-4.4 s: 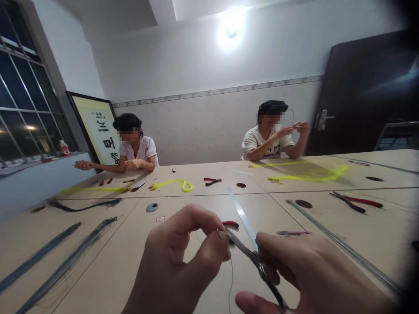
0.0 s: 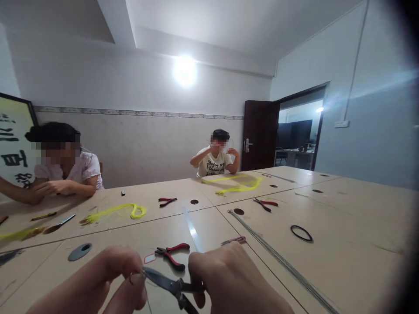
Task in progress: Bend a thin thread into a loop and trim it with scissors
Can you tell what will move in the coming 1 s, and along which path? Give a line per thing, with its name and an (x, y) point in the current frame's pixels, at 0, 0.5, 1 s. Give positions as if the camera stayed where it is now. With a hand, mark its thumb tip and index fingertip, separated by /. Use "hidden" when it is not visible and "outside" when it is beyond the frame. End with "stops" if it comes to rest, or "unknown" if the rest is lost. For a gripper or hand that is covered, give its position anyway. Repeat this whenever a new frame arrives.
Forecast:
metal scissors: (177, 288) (199, 258) (163, 267)
right hand: outside/(200, 305) outside/(171, 299) outside

